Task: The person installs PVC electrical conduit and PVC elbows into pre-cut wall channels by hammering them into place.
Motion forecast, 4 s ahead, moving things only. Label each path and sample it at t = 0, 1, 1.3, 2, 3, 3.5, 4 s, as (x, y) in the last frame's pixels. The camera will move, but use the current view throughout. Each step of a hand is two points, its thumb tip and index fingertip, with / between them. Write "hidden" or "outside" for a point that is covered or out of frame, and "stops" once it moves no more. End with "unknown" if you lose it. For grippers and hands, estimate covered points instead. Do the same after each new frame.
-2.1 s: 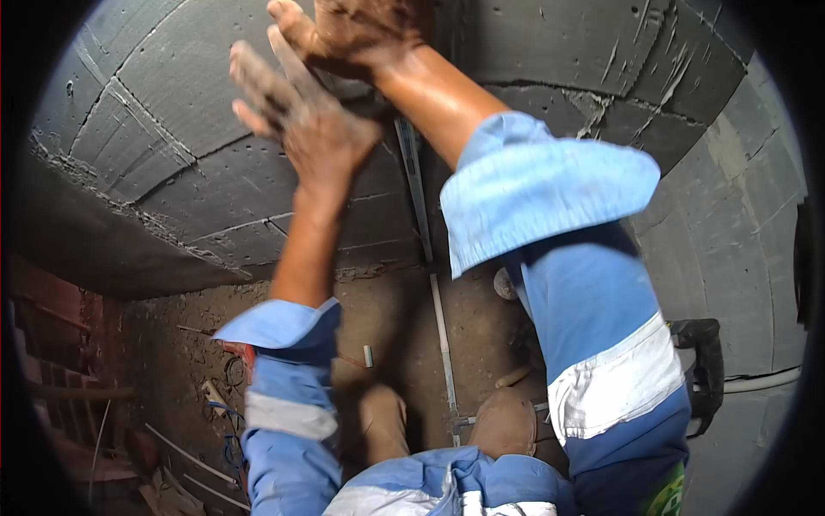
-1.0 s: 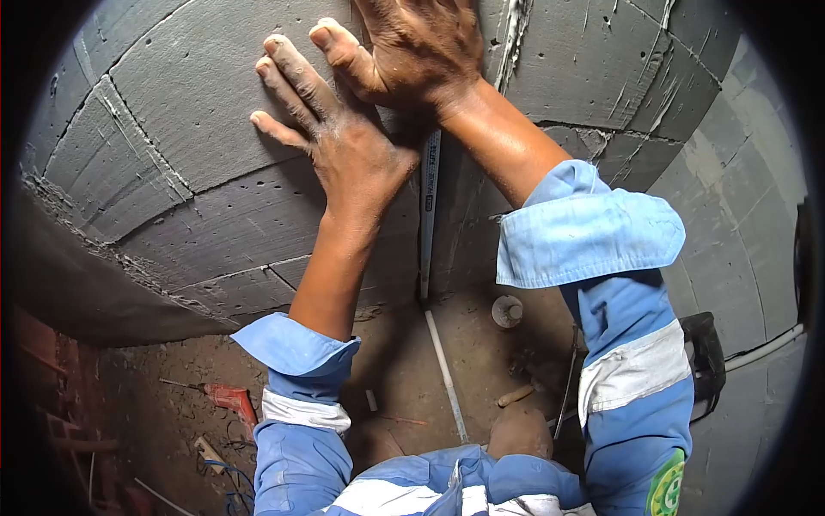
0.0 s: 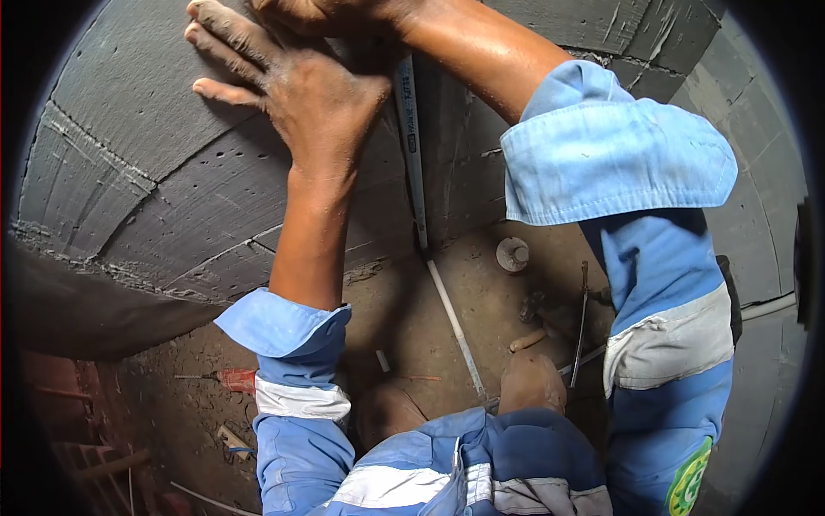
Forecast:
left hand: (371, 74)/(333, 70) (333, 56)/(288, 60) (371, 72)/(327, 69) unknown

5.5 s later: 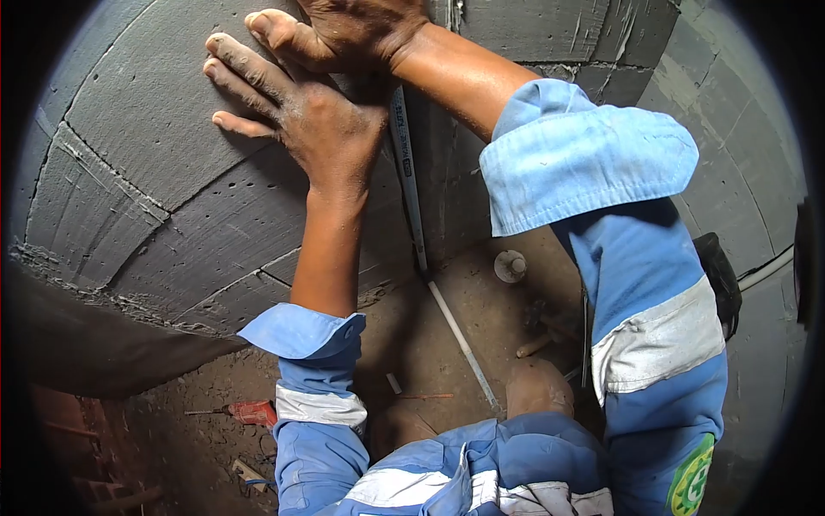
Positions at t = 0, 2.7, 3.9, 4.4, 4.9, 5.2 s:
grey PVC conduit with elbow: (406, 165) (401, 168) (435, 151) (439, 162) (450, 156) (426, 164)
left hand: (392, 67)/(260, 23) (379, 77)/(295, 59) (379, 61)/(251, 25) (381, 78)/outside (380, 28)/outside (384, 18)/outside
right hand: (261, 22)/outside (264, 26)/outside (391, 27)/(412, 40) (382, 25)/(401, 39) (421, 83)/(434, 90) (424, 220)/(432, 230)

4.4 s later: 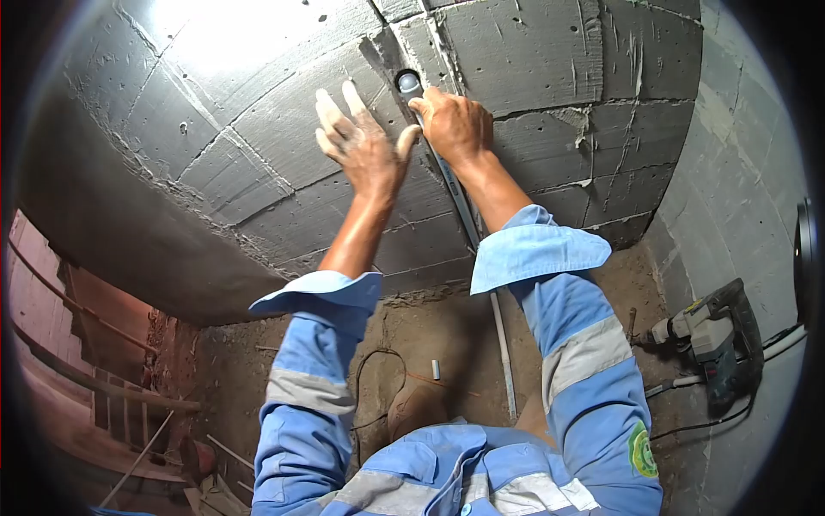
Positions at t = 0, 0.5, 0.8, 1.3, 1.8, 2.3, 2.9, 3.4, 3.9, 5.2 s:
left hand: (419, 130)/(345, 87) (411, 102)/(371, 25) (411, 96)/(378, 27) (423, 129)/(442, 82) (431, 204)/(447, 155) (439, 208)/(445, 156) (425, 211)/(439, 156) (418, 195)/(425, 166) (426, 212)/(446, 153) (424, 204)/(437, 160)
right hand: (412, 100)/(429, 105) (439, 134)/(453, 138) (469, 229)/(476, 239) (460, 205)/(468, 216) (464, 214)/(465, 216) (497, 304)/(494, 318) (472, 244)/(470, 258) (467, 246)/(465, 257) (559, 367)/(558, 372) (588, 368)/(598, 357)

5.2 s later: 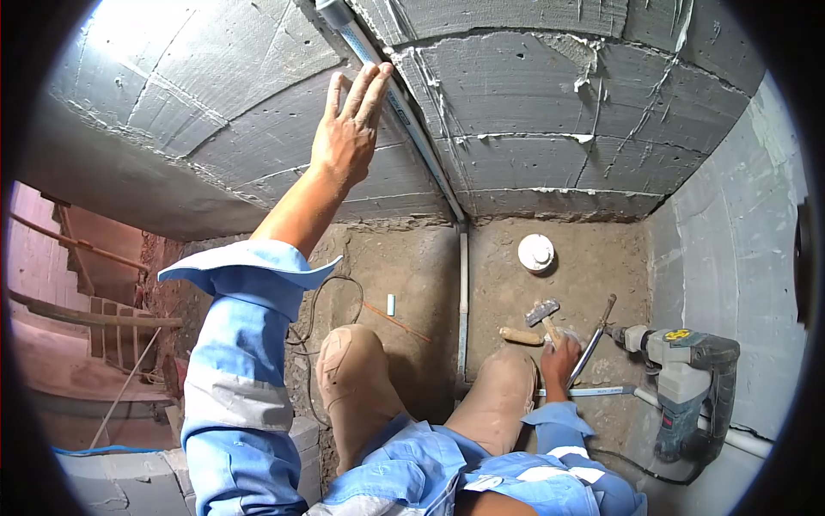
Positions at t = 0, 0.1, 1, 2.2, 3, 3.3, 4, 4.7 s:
long steel chisel bar: (594, 341) (594, 341) (594, 341) (594, 341) (585, 354) (575, 366) (490, 221) (475, 178)
grey PVC conduit with elbow: (404, 117) (401, 116) (423, 101) (409, 110) (404, 110) (404, 103) stops
left hand: (361, 135)/(381, 83) (360, 135)/(381, 83) (384, 133)/(396, 110) (370, 137)/(374, 119) (392, 159)/(394, 93) (430, 250)/(449, 195) (485, 227)/(487, 201) (472, 184)/(468, 171)
right hand: (548, 345)/(563, 336) (543, 338)/(555, 333) (439, 190)/(439, 185) (511, 317)/(515, 324) (556, 384)/(575, 379) (549, 390)/(566, 386) (497, 262)/(522, 247) (475, 177)/(503, 159)

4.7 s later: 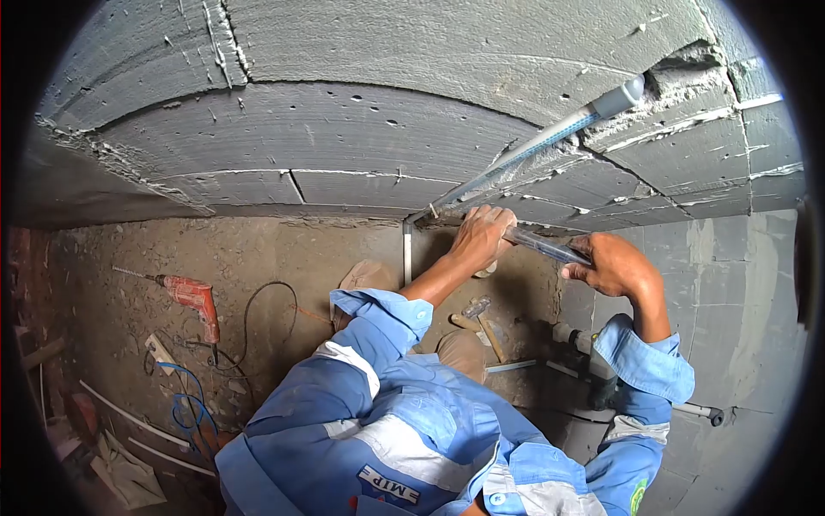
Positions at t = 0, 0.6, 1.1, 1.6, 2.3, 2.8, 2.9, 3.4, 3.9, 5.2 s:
long steel chisel bar: (517, 236) (513, 228) (525, 232) (531, 232) (541, 233) (536, 236) (535, 236) (531, 237) (519, 247) (543, 321)
grey PVC conduit with elbow: (507, 161) (507, 161) (507, 161) (507, 161) (507, 161) (518, 153) (519, 152) (528, 150) (508, 168) (508, 168)
left hand: (507, 237)/(509, 225) (501, 232)/(502, 219) (494, 222)/(493, 219) (507, 225)/(502, 223) (510, 181)/(496, 156) (554, 151)/(491, 88) (555, 150)/(495, 88) (549, 150)/(505, 95) (476, 218)/(438, 197) (498, 280)/(504, 284)
right hand: (568, 274)/(581, 259) (558, 261)/(574, 251) (663, 250)/(617, 215) (648, 241)/(614, 235) (647, 243)/(610, 238) unknown

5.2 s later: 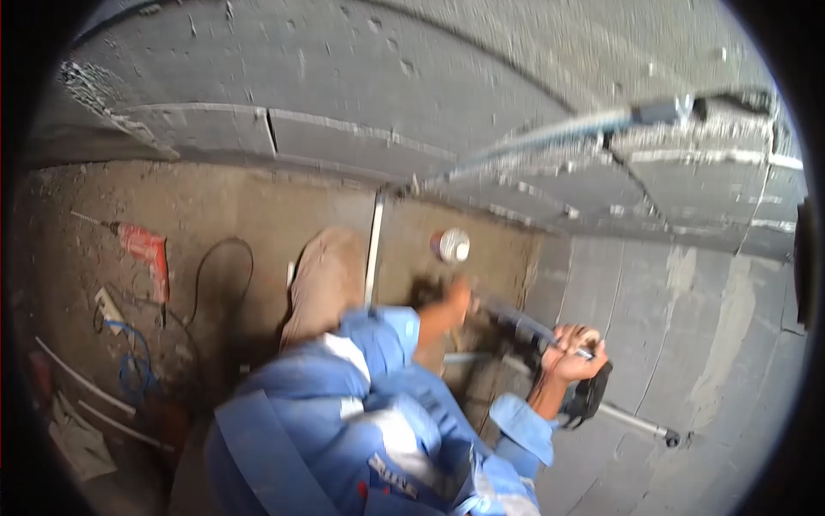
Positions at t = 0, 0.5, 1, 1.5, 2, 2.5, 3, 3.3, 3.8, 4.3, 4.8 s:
long steel chisel bar: (516, 319) (432, 352) (448, 373) (487, 287) stops
thin metal nail: (415, 184) (415, 184) (415, 184) (415, 184) (415, 184) (415, 184) (415, 184) (415, 184) (414, 177) (418, 184) (434, 227)
left hand: (471, 268)/(476, 273) (413, 284)/(415, 293) (386, 342)/(378, 322) (301, 383)/(275, 357) (276, 407)/(252, 398) (262, 422)/(237, 400) (267, 421)/(254, 388) (283, 433)/(270, 404) (342, 358)/(330, 340) (414, 175)/(411, 187) (433, 235)/(426, 242)
right hand: (599, 335)/(578, 336) (492, 428)/(473, 391) (452, 360)/(452, 361) (435, 305)/(444, 305) (404, 303)/(407, 303) (360, 282)/(364, 275) (415, 202)/(419, 203) (421, 210)/(430, 212) (414, 181)/(406, 189) (416, 186)/(412, 188) (430, 248)/(429, 241)

